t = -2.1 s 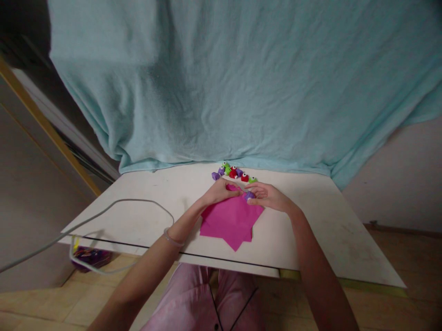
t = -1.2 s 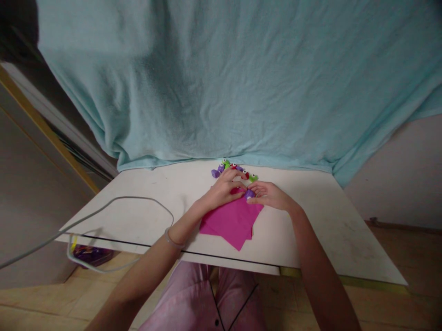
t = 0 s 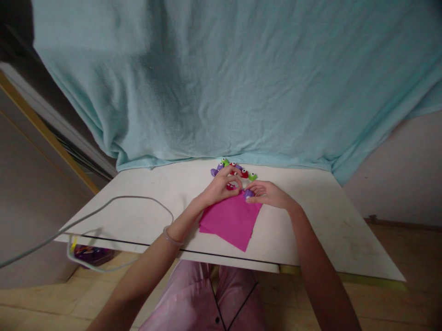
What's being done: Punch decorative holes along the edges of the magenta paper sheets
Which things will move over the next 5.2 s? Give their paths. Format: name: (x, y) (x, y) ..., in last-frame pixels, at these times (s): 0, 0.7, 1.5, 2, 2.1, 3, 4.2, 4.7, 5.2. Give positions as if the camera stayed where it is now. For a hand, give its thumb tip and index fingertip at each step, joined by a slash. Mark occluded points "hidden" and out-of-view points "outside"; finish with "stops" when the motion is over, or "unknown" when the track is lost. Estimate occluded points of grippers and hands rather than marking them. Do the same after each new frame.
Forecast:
left hand: (241, 189)/(242, 188) (233, 170)/(234, 173) (239, 188)/(241, 188) (240, 187)/(241, 187) (240, 186)/(241, 187) (239, 186)/(241, 186) (240, 187)/(242, 187) (241, 187)/(243, 180) (238, 186)/(241, 176)

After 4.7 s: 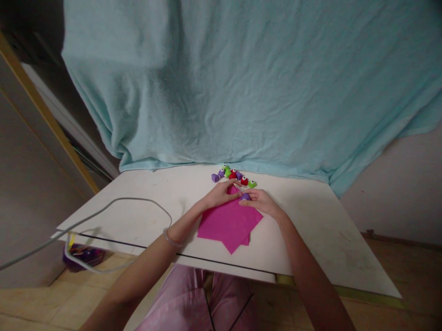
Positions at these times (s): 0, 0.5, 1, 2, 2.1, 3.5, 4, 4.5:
magenta paper sheet with punched edge: (232, 216) (232, 214) (232, 213) (233, 212) (233, 212) (242, 183) stops
small purple craft punch: (246, 197) (248, 196) (248, 196) (247, 195) (247, 195) (265, 180) stops
left hand: (241, 194)/(244, 187) (239, 193)/(241, 183) (240, 192)/(243, 183) (241, 191)/(244, 184) (241, 191)/(244, 184) (237, 182)/(236, 184) stops
right hand: (242, 205)/(241, 198) (244, 202)/(242, 196) (243, 203)/(242, 196) (243, 203)/(241, 193) (243, 203)/(241, 193) (261, 182)/(260, 178) stops

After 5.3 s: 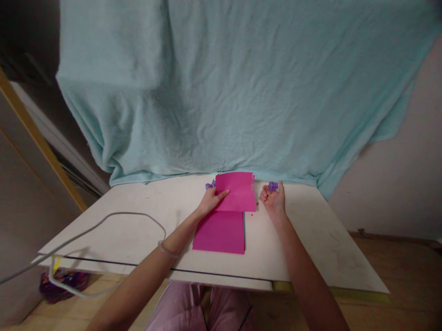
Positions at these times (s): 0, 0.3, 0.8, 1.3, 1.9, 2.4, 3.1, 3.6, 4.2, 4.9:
magenta paper sheet with punched edge: (235, 191) (235, 193) (235, 193) (236, 192) (236, 192) (237, 199) (234, 197) (232, 196) (231, 195) (220, 186)
small purple craft punch: (273, 187) (269, 182) (265, 181) (263, 183) (272, 187) (284, 207) (280, 206) (278, 209) (256, 186) (257, 186)
right hand: (283, 181)/(266, 189) (275, 179)/(268, 181) (262, 182)/(261, 181) (260, 186)/(266, 177) (267, 186)/(271, 185) (277, 203)/(280, 203) (274, 204)/(276, 203) (277, 204)/(277, 205) (259, 181)/(255, 185) (261, 182)/(253, 184)

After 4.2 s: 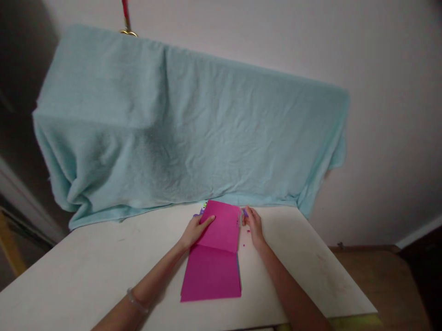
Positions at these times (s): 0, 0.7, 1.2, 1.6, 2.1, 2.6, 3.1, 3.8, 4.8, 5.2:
magenta paper sheet with punched edge: (220, 226) (208, 217) (212, 222) (213, 225) (214, 226) (213, 222) (215, 226) (212, 224) stops
small purple craft punch: (244, 213) (245, 213) (239, 217) (238, 216) (238, 218) (240, 217) (243, 217) (239, 220) (234, 225) (234, 225)
left hand: (213, 218)/(214, 223) (203, 213)/(203, 215) (207, 217)/(207, 219) (209, 217)/(208, 220) (209, 219)/(209, 221) (207, 216)/(207, 219) (210, 219)/(210, 223) (208, 218)/(207, 221) stops
right hand: (247, 208)/(243, 212) (248, 209)/(241, 211) (241, 213)/(236, 215) (239, 213)/(236, 218) (239, 213)/(236, 219) (240, 213)/(239, 219) (245, 211)/(243, 220) (240, 214)/(242, 223) (235, 218)/(236, 229) (234, 219)/(234, 228)

